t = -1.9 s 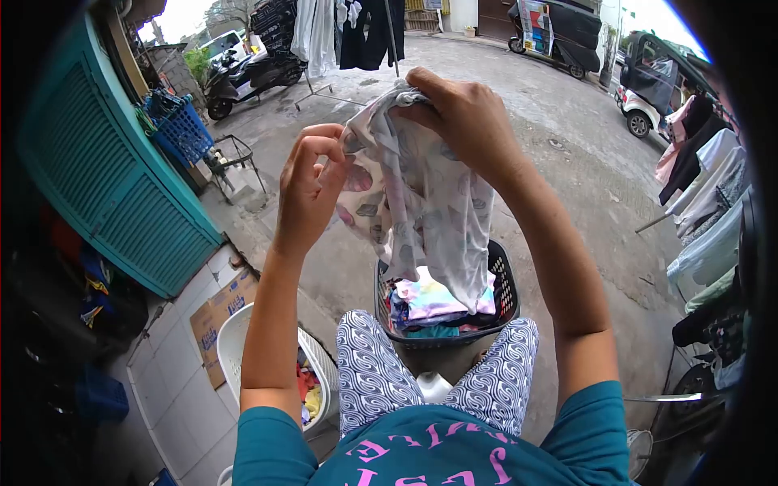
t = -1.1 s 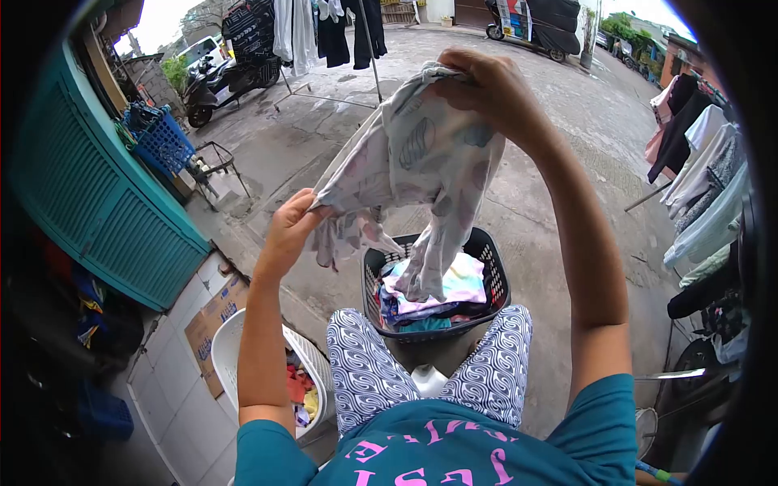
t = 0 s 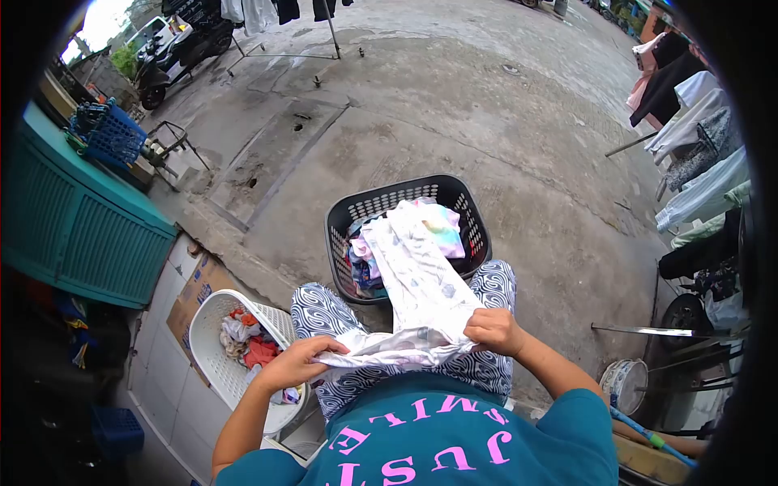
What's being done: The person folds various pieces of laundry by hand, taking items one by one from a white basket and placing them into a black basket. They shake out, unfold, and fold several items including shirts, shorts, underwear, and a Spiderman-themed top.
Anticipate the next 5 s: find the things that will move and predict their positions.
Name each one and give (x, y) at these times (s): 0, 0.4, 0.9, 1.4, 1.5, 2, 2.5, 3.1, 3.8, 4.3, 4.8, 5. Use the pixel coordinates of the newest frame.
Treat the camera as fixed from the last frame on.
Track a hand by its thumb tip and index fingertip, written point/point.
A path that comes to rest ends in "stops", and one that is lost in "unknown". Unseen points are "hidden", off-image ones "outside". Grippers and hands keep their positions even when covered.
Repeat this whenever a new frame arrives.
white floral-print pants: (419, 298) (421, 278) (410, 241) (390, 230) (381, 216) (394, 207) (405, 237) (404, 244) (412, 237) stops
yellow smiley T-shirt: (295, 378) (295, 378) (295, 378) (295, 378) (295, 378) (295, 378) (295, 378) (295, 378) (297, 378) (290, 377) (205, 335) (168, 292)
left hand: (325, 363)/(343, 348) (404, 284)/(415, 267) (381, 266)/(392, 267) (371, 251)/(355, 240) (353, 243)/(342, 231) (337, 244)/(330, 230) (398, 268)/(392, 238) (388, 257)/(384, 238) (303, 386)/(302, 381) (286, 371)/(285, 369) (211, 305)/(213, 295) (158, 269)/(156, 250)
right hand: (466, 349)/(469, 332) (454, 359)/(457, 344) (408, 194)/(413, 175) (406, 246)/(393, 229) (393, 203)/(386, 191) (428, 177)/(424, 175) (411, 250)/(425, 228) (411, 256)/(424, 236) (438, 282)/(432, 275) (420, 280)/(413, 275) (324, 295)/(315, 287) (298, 302)/(298, 278)

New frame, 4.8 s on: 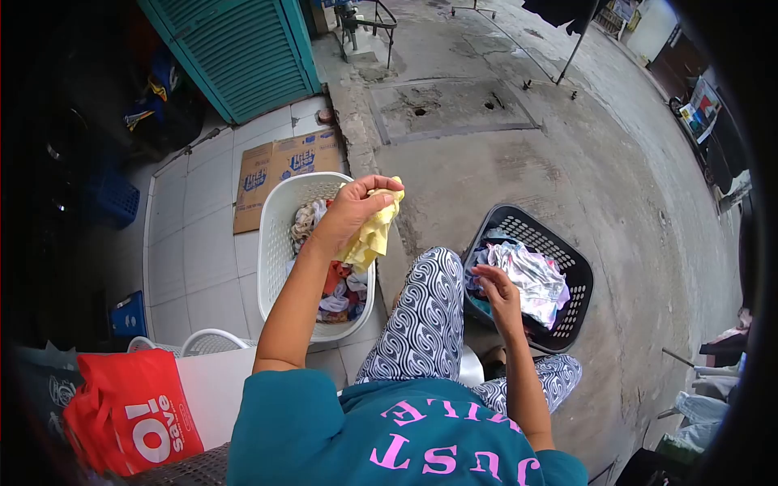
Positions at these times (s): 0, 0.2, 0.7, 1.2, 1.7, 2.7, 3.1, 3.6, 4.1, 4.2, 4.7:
yellow smiley T-shirt: (373, 227) (480, 178) (525, 279) (461, 294) (476, 290) (486, 276) (666, 127) (594, 290) (598, 258) (596, 255) (570, 285)
left hand: (393, 200)/(400, 193) (467, 136)/(473, 113) (458, 224)/(472, 209) (394, 266)/(399, 241) (468, 315)/(466, 301) (474, 219)/(485, 212) (553, 81)/(568, 76) (588, 118)/(590, 117) (589, 155)/(587, 153) (585, 161)/(581, 158) (563, 195)/(558, 195)
right hand: (483, 282)/(480, 268) (471, 272)/(474, 248) (554, 279)/(543, 265) (498, 323)/(491, 326) (482, 341)/(470, 337) (560, 287)/(558, 283) (703, 257)/(707, 241) (700, 304)/(694, 301) (681, 279)/(682, 275) (676, 281)/(675, 282) (658, 312)/(654, 311)

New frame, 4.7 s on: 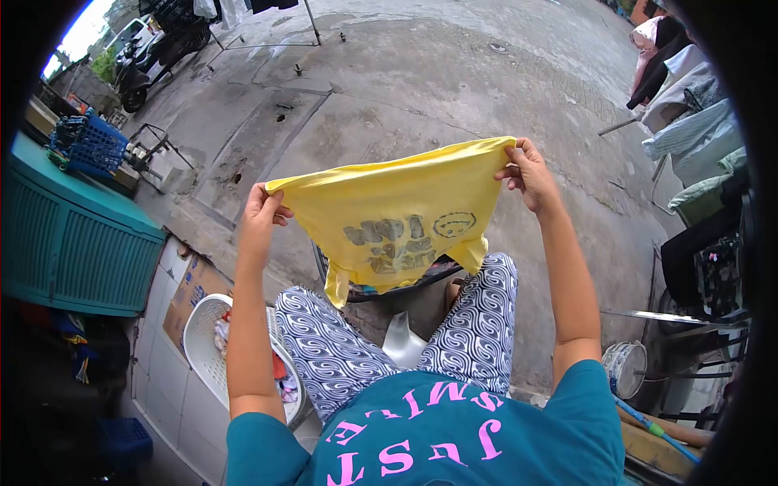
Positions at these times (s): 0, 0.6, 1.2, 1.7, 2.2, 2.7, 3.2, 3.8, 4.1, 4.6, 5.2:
yellow smiley T-shirt: (395, 219) (388, 204) (394, 234) (380, 229) stops
light blue Spiderman top: hidden hidden hidden (276, 356) (294, 337) (221, 342) (400, 281) (406, 285) (403, 272) (404, 274) (402, 283)
left hand: (277, 188)/(280, 189) (305, 173)/(306, 171) (321, 255)/(320, 252) (243, 353)/(243, 351) (302, 348)/(304, 347) (218, 328)/(216, 327) (405, 339)/(422, 323) (382, 293)/(359, 255) (358, 290)/(355, 270) (309, 282)/(317, 246) (276, 273)/(291, 267)
right hand: (508, 144)/(505, 147) (446, 137)/(446, 140) (455, 226)/(456, 227) (418, 275)/(415, 274) (429, 304)/(426, 301) (380, 293)/(377, 290) (415, 247)/(395, 244) (432, 250)/(397, 264) (449, 228)/(440, 214) (496, 228)/(482, 203) (477, 259)/(462, 234)

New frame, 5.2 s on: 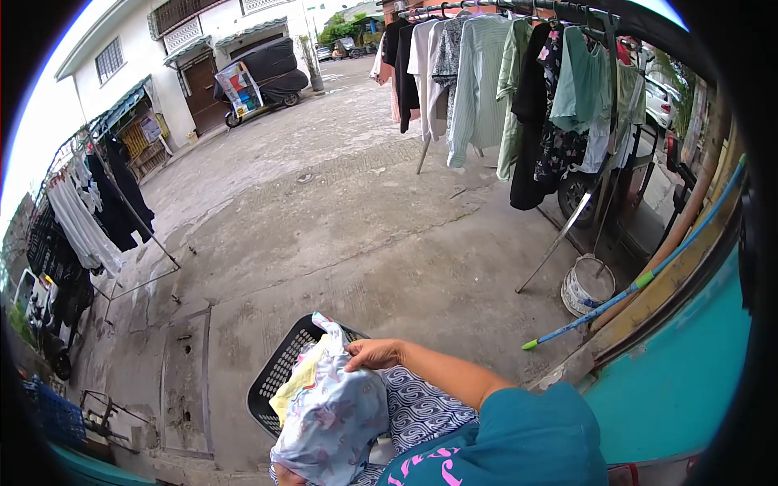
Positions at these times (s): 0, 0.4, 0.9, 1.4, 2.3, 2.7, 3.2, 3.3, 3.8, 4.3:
light blue Spiderman top: (333, 413) (318, 381) (297, 379) (282, 358) (319, 377) stops
coral red garment: outside outside outside outside outside outside outside outside (290, 480) (306, 453)
left hand: (248, 459)/(254, 449) (250, 427)/(249, 419) (225, 405)/(218, 395) (242, 407)/(236, 404) outside outside outside outside (306, 469)/(286, 440) (281, 464)/(278, 413)
right hand: (346, 364)/(330, 356) (338, 327)/(326, 318) (319, 325)/(307, 314) (321, 317)/(317, 310) (371, 356)/(365, 350) (430, 314)/(428, 311) (336, 354)/(331, 353) (311, 384)/(304, 382) (305, 459)/(279, 451) (305, 464)/(293, 461)

